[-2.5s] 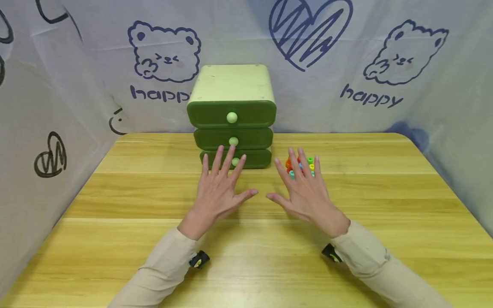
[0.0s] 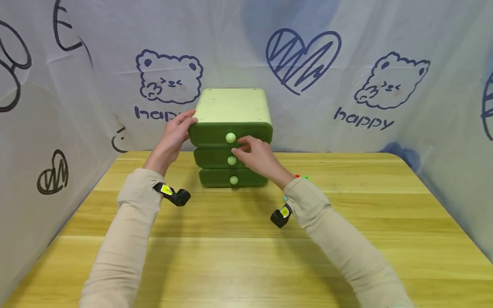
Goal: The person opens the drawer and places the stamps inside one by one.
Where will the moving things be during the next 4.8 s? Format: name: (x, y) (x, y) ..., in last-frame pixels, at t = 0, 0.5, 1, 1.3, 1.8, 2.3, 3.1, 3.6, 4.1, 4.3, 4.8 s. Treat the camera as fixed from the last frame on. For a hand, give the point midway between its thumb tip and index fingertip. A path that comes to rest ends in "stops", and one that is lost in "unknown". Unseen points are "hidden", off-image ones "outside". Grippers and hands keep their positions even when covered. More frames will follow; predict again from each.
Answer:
green drawer with round knob: (231, 133) (231, 133) (231, 133) (231, 134) (229, 138) (229, 142) (227, 148) (228, 153) (228, 157) stops
right hand: (233, 147) (227, 146) (227, 146) (228, 146) (226, 151) (227, 157) (225, 167) (226, 174) (227, 180) (227, 183) (227, 185)

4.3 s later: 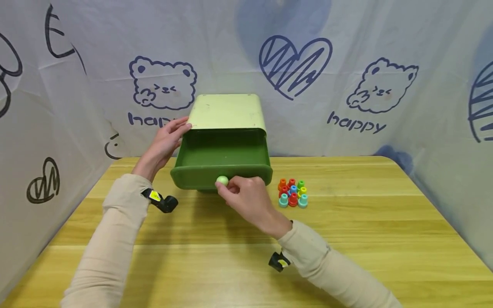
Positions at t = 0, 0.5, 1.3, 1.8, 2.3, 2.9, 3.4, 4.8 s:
light blue stamp: (303, 201) (303, 201) (303, 201) (303, 201) (303, 201) (302, 201) (302, 201) (295, 173)
right hand: (222, 188) (221, 191) (285, 163) (300, 177) (300, 189) (299, 196) (299, 196) (292, 170)

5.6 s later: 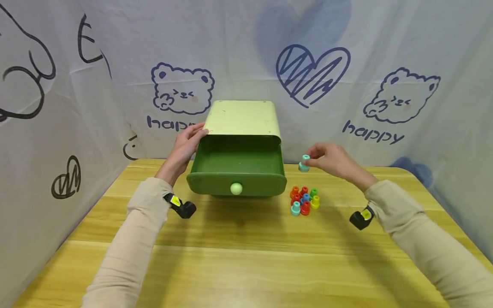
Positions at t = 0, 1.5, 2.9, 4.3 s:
light blue stamp: (304, 163) (280, 138) (240, 160) (236, 165)
right hand: (300, 161) (276, 137) (237, 157) (261, 150)

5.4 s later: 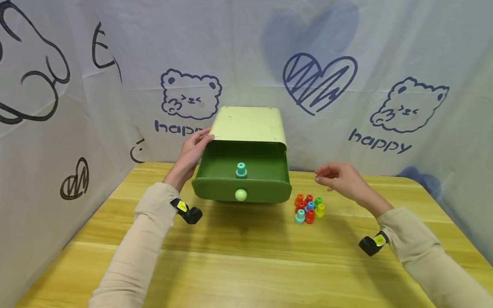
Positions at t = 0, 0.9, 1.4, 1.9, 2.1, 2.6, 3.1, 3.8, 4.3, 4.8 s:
red stamp: (310, 217) (310, 217) (310, 217) (311, 221) (311, 221) (312, 219) (313, 209) (311, 188) (309, 173) (306, 167)
right hand: (310, 176) (310, 204) (306, 208) (305, 216) (305, 216) (306, 213) (307, 203) (305, 184) (304, 171) (300, 165)

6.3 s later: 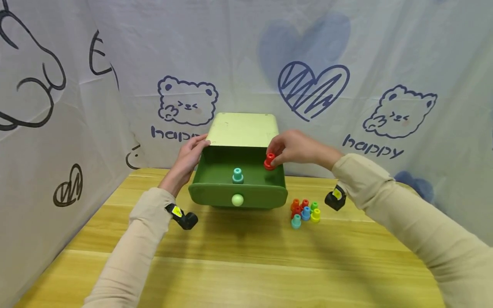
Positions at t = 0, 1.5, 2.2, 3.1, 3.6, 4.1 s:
red stamp: (270, 162) (253, 174) stops
right hand: (268, 161) (251, 170) (257, 149) (295, 176) (298, 199) (296, 209)

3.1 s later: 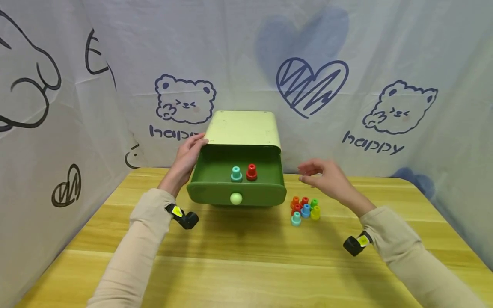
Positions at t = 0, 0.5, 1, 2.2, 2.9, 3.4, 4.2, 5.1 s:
light blue stamp: (296, 219) (296, 219) (296, 219) (296, 221) (297, 214) (302, 200) (302, 179) (296, 164)
right hand: (295, 173) (298, 197) (296, 206) (292, 217) (293, 208) (297, 194) (297, 178) (291, 162)

